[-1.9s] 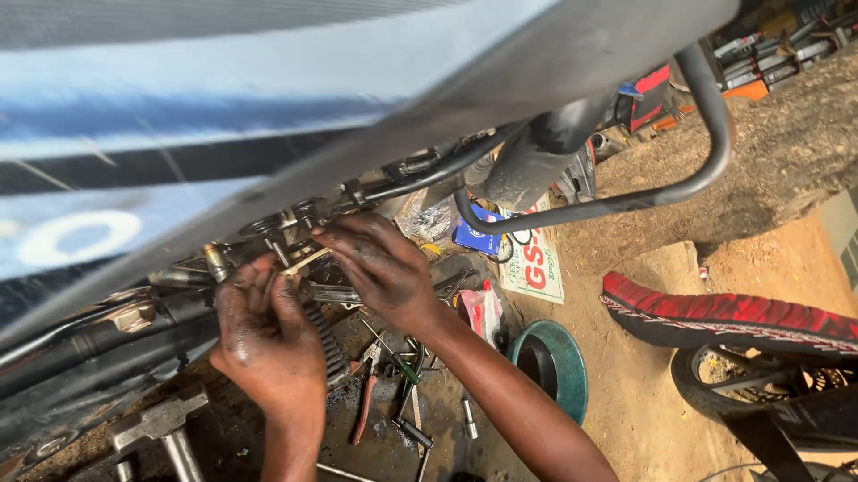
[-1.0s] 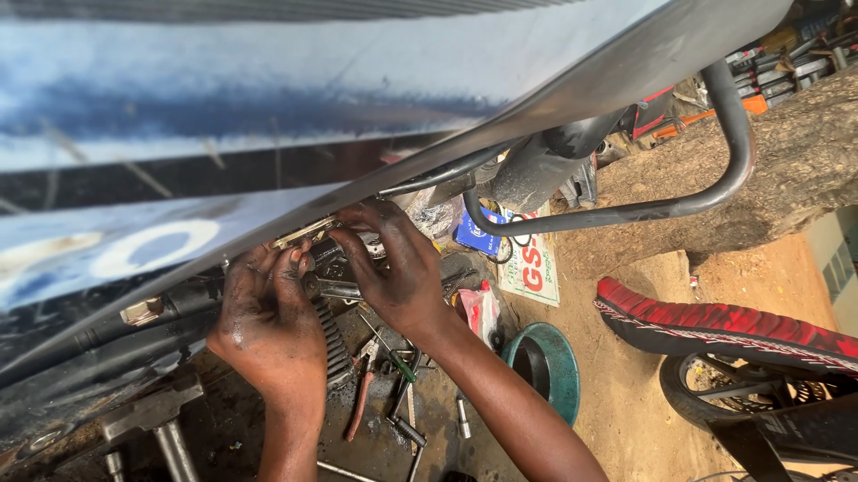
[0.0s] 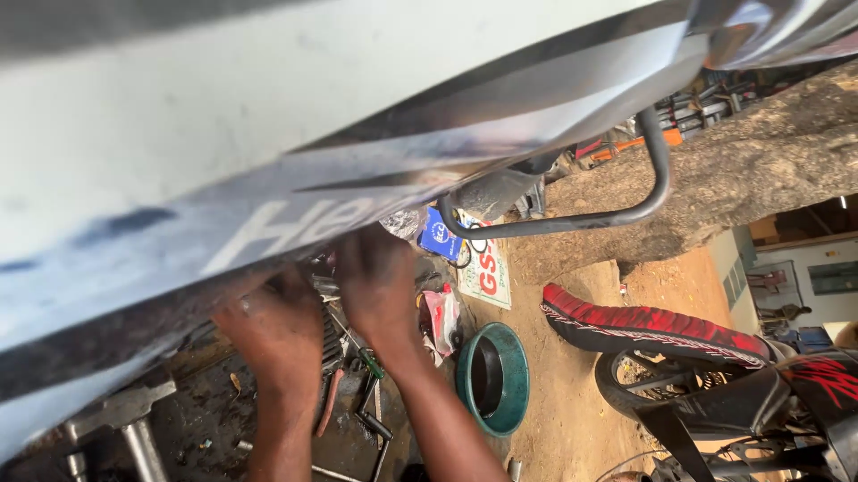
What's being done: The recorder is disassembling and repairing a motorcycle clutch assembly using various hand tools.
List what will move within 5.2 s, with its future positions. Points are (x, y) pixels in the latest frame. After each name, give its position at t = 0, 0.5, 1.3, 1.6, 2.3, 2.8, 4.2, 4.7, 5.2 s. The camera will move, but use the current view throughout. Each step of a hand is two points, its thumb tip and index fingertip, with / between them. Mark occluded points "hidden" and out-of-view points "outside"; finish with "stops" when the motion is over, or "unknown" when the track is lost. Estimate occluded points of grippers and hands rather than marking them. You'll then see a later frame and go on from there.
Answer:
metal clutch lifter plate with bolts: hidden hidden hidden hidden hidden hidden (296, 212) (296, 200) (320, 193)
left hand: (288, 262)/(294, 263) (281, 260)/(275, 253) (292, 273)/(284, 262) (291, 278)/(274, 269) (219, 277)/(242, 249) (240, 278)/(251, 259) (255, 263)/(264, 234) (251, 245)/(267, 223) (288, 245)/(298, 216)
right hand: (350, 240)/(345, 241) (337, 238)/(337, 245) (344, 237)/(336, 249) (302, 262)/(312, 253) (298, 260)/(306, 270) (310, 267)/(307, 272) (306, 238)/(289, 261) (327, 228)/(328, 221) (360, 209)/(340, 210)

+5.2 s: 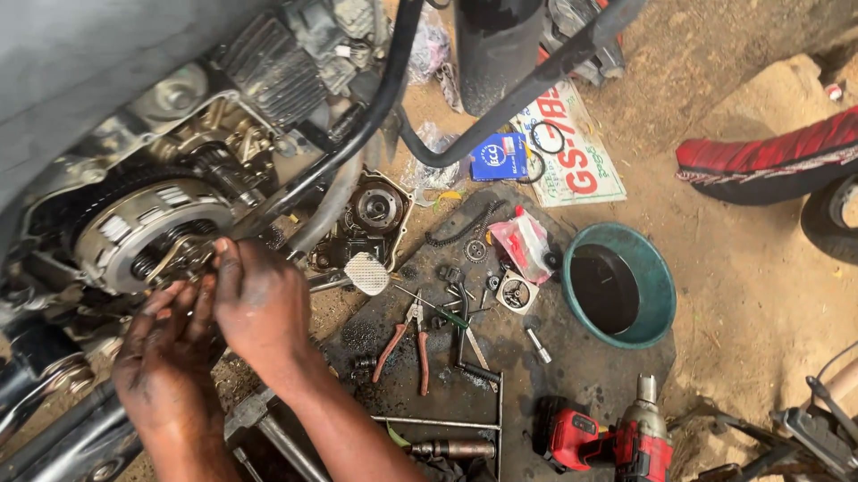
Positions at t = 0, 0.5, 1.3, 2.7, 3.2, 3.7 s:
left hand: (174, 314)/(178, 285) (173, 317)/(177, 292) (169, 319)/(176, 293) (146, 308)/(142, 307) (158, 283)/(161, 295) (152, 279)/(148, 296)
right hand: (235, 247)/(228, 255) (233, 250)/(228, 270) (224, 257)/(225, 260) (227, 246)/(224, 262) (218, 251)/(217, 259) (216, 254)/(217, 256)

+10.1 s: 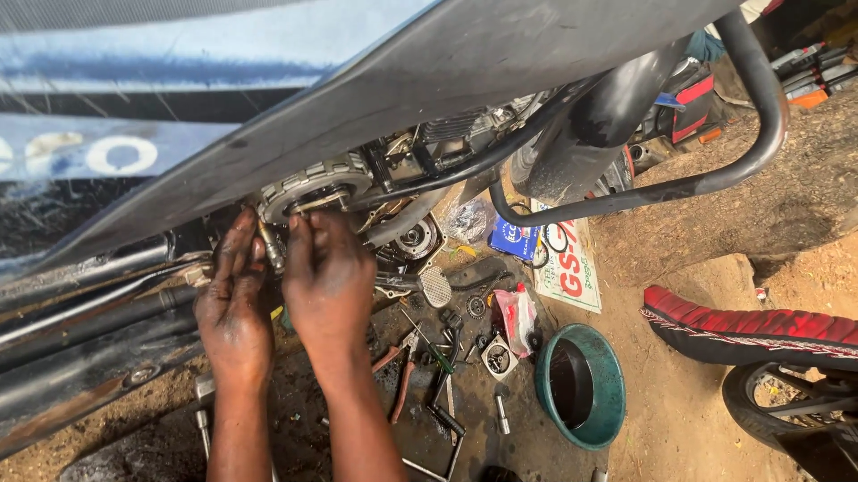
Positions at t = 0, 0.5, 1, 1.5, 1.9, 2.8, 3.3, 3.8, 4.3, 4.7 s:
right hand: (301, 223)/(300, 229) (305, 213)/(282, 234) (298, 223)/(294, 234) (310, 223)/(294, 243) (309, 218)/(287, 227) (303, 220)/(289, 230) (359, 226)/(357, 211) (354, 207)/(324, 225) (345, 219)/(334, 227) (343, 218)/(336, 216)

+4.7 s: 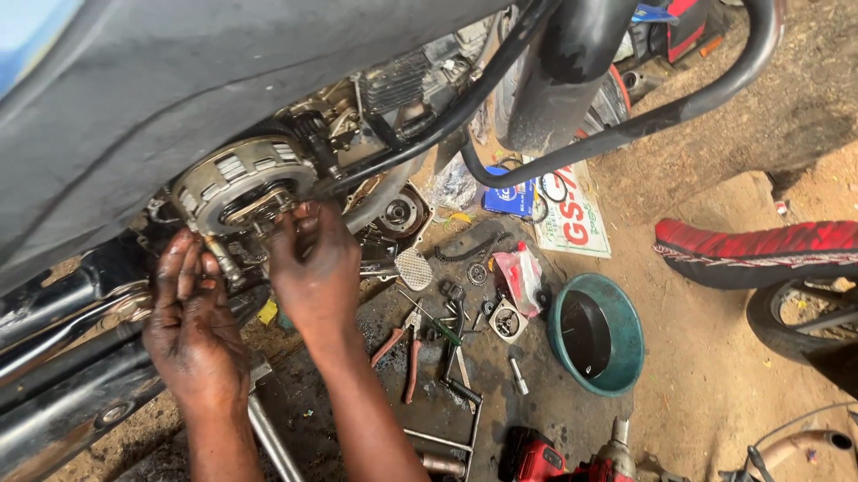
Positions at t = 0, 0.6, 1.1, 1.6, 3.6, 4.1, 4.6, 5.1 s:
long T-handle socket wrench: hidden hidden hidden hidden hidden (240, 470) (240, 470) outside
left hand: (206, 283)/(181, 242) (209, 281)/(183, 244) (207, 283)/(179, 241) (206, 283)/(177, 241) (169, 257)/(201, 283) unknown
right hand: (296, 214)/(290, 214) (303, 211)/(292, 221) (292, 215)/(283, 233) (275, 229)/(270, 236) (234, 235)/(248, 233) (395, 371)/(387, 365) outside outside

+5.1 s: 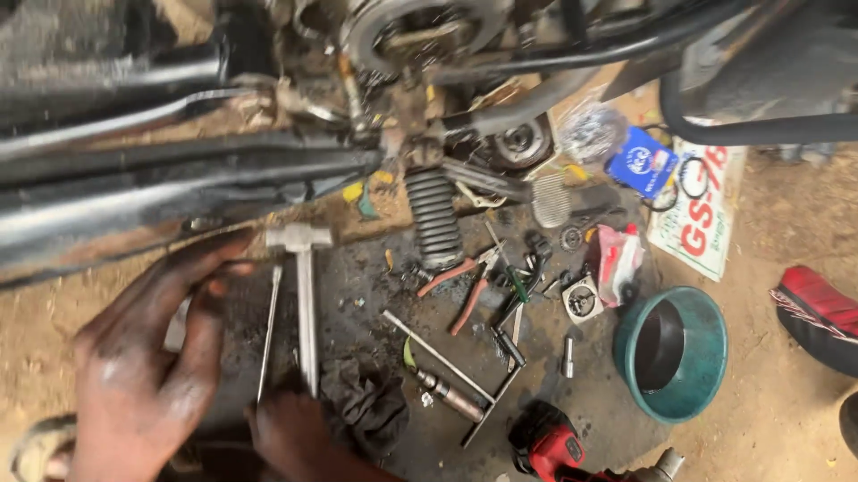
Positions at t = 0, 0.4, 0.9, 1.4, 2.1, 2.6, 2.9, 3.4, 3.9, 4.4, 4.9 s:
long T-handle socket wrench: (268, 341) (249, 405) (266, 343) (364, 300) (469, 237) (462, 210) (465, 200) (478, 224) (486, 220) (480, 216) (466, 238)
left hand: (204, 282)/(226, 239) (318, 262)/(338, 226) (124, 299)/(138, 254) (286, 247)/(294, 232) (458, 169)/(474, 192) (461, 178)/(488, 203) (464, 183)/(483, 207) (464, 192)/(479, 210) (471, 188)/(487, 195) (459, 176)/(475, 173) (456, 186)/(470, 183)
right hand: (243, 427)/(267, 430) (243, 433)/(260, 424) (275, 438)/(285, 423) (399, 344)/(399, 327) (470, 335)/(478, 286) (479, 312)/(479, 287) (482, 311)/(492, 277) (472, 396)/(486, 366) (525, 376)/(493, 366) (498, 383)/(496, 374) (505, 361)/(481, 363)

